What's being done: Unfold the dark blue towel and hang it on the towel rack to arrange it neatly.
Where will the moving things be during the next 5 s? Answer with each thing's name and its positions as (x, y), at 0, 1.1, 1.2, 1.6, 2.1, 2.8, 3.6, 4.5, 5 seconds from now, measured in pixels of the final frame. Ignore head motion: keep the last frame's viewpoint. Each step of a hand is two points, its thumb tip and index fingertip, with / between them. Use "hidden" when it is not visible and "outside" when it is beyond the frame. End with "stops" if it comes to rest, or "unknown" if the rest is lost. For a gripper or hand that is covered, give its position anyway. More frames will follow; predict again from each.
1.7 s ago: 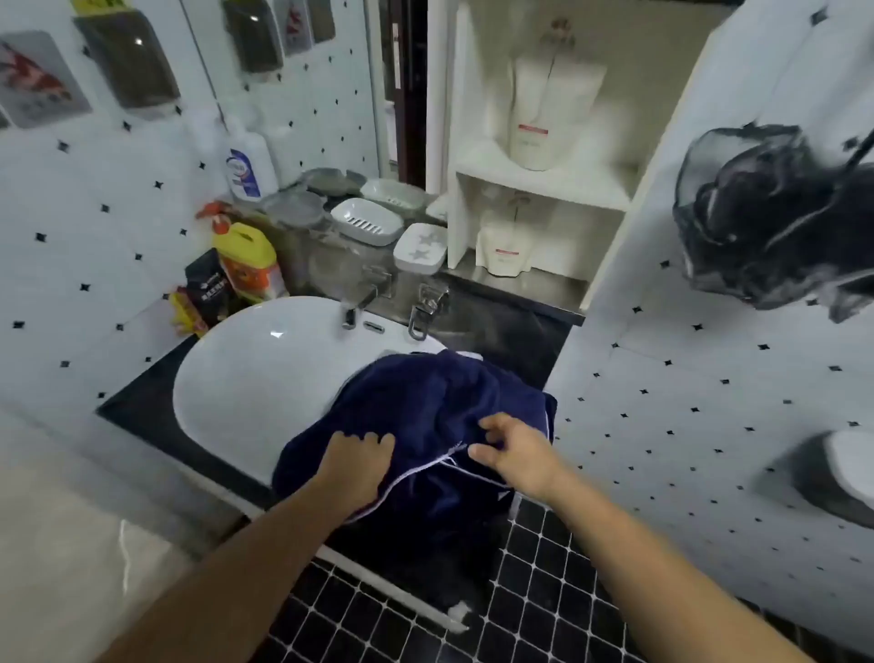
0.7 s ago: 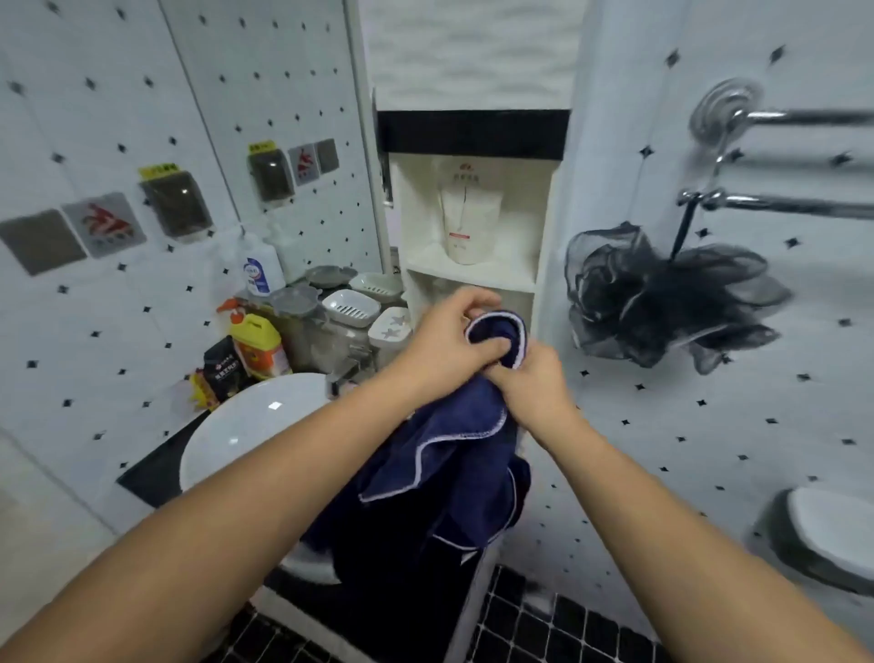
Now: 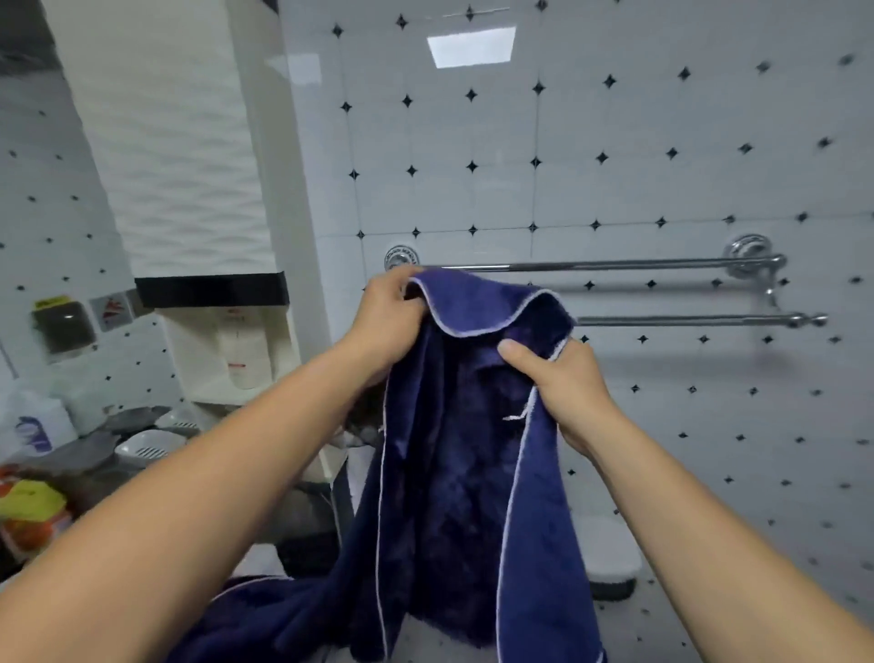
dark blue towel: (464, 478) (608, 532) (639, 558) (652, 557) (665, 559) (630, 539) (593, 534) (585, 555) (553, 531)
left hand: (431, 302)/(450, 287) (570, 300)/(577, 315) (564, 319)/(579, 315) (615, 336)/(615, 361) (671, 435)/(656, 394) (602, 351)/(597, 339) (596, 366)/(609, 383) (567, 381)/(577, 383) (517, 359)/(521, 367)
right hand: (501, 348)/(503, 343) (710, 453)/(713, 462) (735, 437)/(736, 451) (722, 395)/(744, 420) (667, 360)/(667, 375) (717, 516)/(744, 540) (609, 395)/(629, 357) (619, 491)/(646, 490) (746, 566)/(775, 562)

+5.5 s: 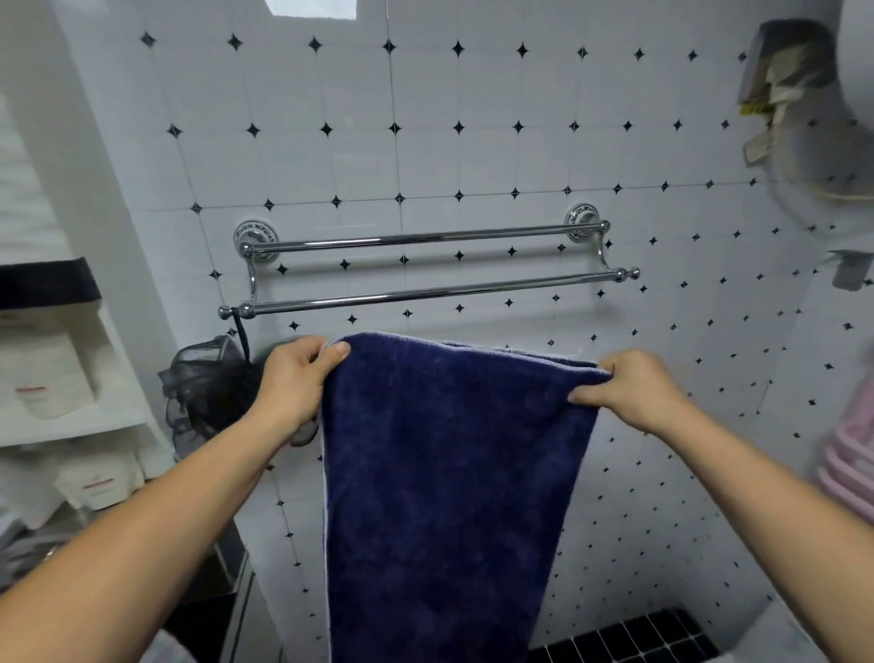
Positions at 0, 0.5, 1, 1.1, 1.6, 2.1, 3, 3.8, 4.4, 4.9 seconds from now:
dark blue towel: (444, 519) (457, 547) (461, 535) (449, 535) (465, 534) (446, 577) (449, 607) (454, 652) (447, 639) (480, 506)
left hand: (343, 343)/(335, 373) (345, 352)/(339, 380) (343, 340)/(332, 371) (340, 339)/(332, 370) (340, 357)/(335, 381) (350, 376)/(347, 400) (339, 398)/(341, 415) (321, 507)/(328, 518) (312, 481)/(315, 488) (344, 379)/(347, 399)
right hand: (566, 401)/(599, 402) (540, 495)/(549, 483) (557, 390)/(576, 395) (542, 439)/(549, 435) (557, 400)/(567, 396) (534, 505)/(538, 502) (506, 507)/(517, 506) (531, 576)/(520, 565) (567, 485)/(551, 466) (592, 358)/(593, 354)

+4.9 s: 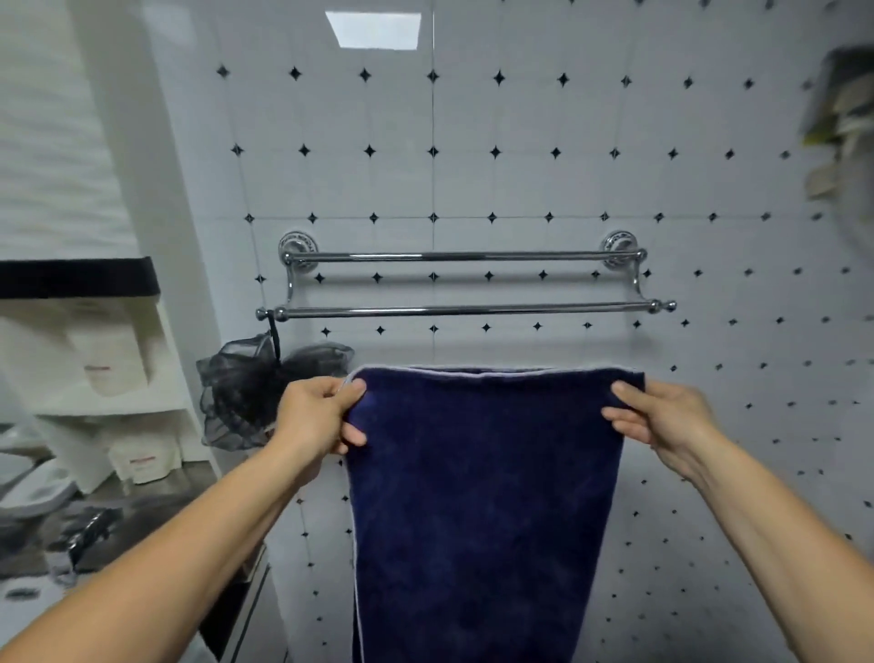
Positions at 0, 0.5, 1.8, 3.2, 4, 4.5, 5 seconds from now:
dark blue towel: (478, 526) (485, 448) (489, 293) (481, 301) (478, 357) (483, 373) (479, 392)
left hand: (357, 384)/(358, 404) (382, 366)/(379, 371) (397, 257)/(388, 253) (391, 252)/(400, 277) (401, 386)/(393, 411) (402, 477)/(411, 487) (396, 540)/(394, 560)
right hand: (612, 387)/(614, 383) (592, 360)/(606, 362) (587, 253)/(580, 243) (579, 255)/(566, 279) (574, 391)/(576, 421) (581, 485)/(585, 520) (577, 538)/(584, 574)

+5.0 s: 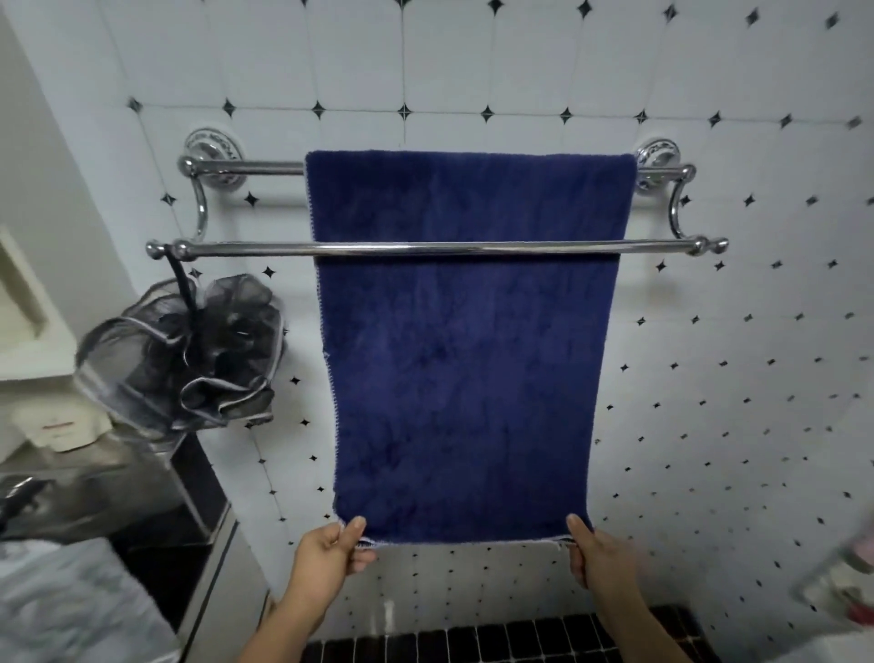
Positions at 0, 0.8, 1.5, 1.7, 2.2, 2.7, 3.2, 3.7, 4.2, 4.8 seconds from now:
dark blue towel: (464, 349) (467, 306) (473, 317) (481, 318) (473, 301) (472, 302) (476, 297) (470, 308) (480, 305) (488, 304)
left hand: (361, 522)/(358, 545) (297, 165)/(296, 163) (356, 184)/(344, 182) (349, 219)/(343, 212) (360, 165)/(360, 171) (331, 141)/(329, 147) (332, 164)/(315, 159) (333, 166)/(310, 161) (340, 195)/(322, 182) (311, 166)/(295, 144)
right hand: (570, 518)/(576, 561) (655, 175)/(641, 204) (612, 176)/(615, 184) (616, 202)/(625, 220) (626, 193)/(642, 193) (653, 142)/(634, 151) (618, 205)/(638, 203) (610, 224)/(626, 226) (623, 209)/(638, 210) (592, 201)/(605, 206)

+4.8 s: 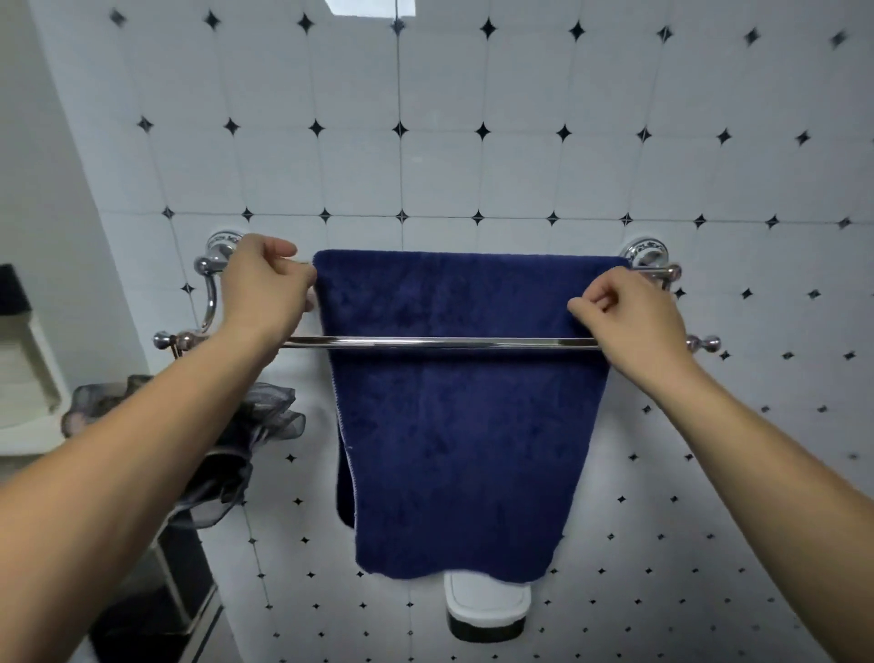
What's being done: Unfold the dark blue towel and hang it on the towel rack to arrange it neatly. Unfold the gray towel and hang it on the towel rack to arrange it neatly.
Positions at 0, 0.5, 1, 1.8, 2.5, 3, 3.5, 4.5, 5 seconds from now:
left hand: (307, 270)/(294, 252) (196, 595)/(193, 579) outside outside outside (281, 582)/(289, 578) (324, 471)/(343, 444) (377, 575)/(366, 592) (400, 541)/(391, 483)
right hand: (573, 302)/(586, 307) (279, 585)/(291, 584) outside outside (343, 597)/(350, 591) (537, 575)/(524, 579) (481, 561)/(481, 602) (500, 313)/(476, 307) (409, 485)/(443, 493)

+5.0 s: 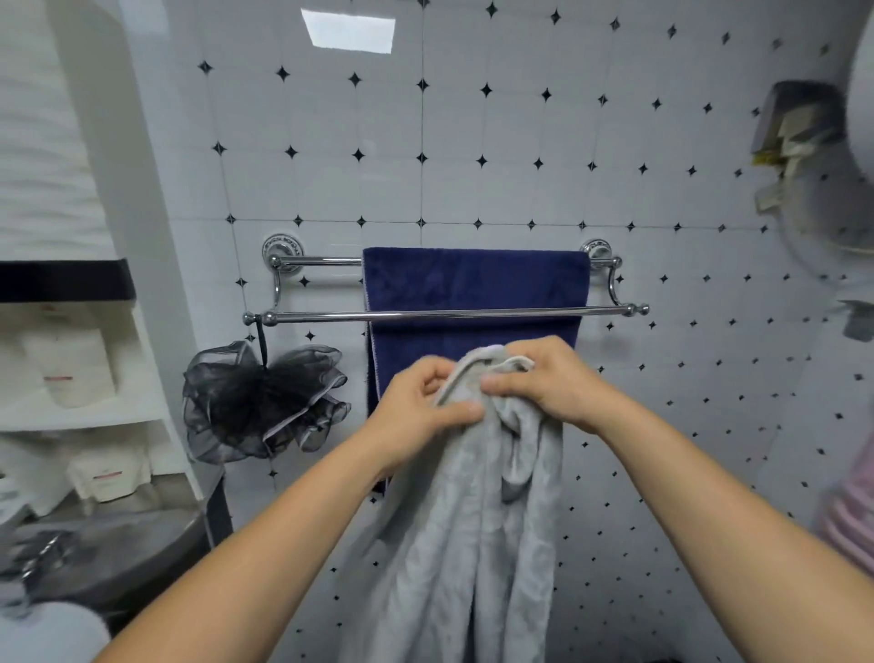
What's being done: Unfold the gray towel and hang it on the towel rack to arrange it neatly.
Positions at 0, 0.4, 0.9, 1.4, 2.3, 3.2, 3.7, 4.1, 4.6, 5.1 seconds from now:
gray towel: (471, 519) (502, 500) (483, 531) (487, 551) (493, 586) (473, 580) (428, 532) (451, 543) (470, 532) (457, 584)
left hand: (482, 414)/(466, 388) (367, 468)/(365, 459) (382, 405)/(370, 429) (471, 409)/(465, 409) (481, 415)/(494, 419) (468, 430)/(477, 418) (357, 348)/(366, 355) (344, 375)/(356, 384) (316, 394)/(321, 401) (334, 408)/(332, 410)
right hand: (482, 383)/(501, 389) (586, 308)/(589, 310) (571, 373)/(577, 372) (488, 406)/(494, 409) (496, 430)/(480, 404) (466, 411)/(506, 440) (556, 542)/(580, 532) (600, 441)/(606, 445) (581, 424)/(578, 412) (581, 433)/(584, 434)

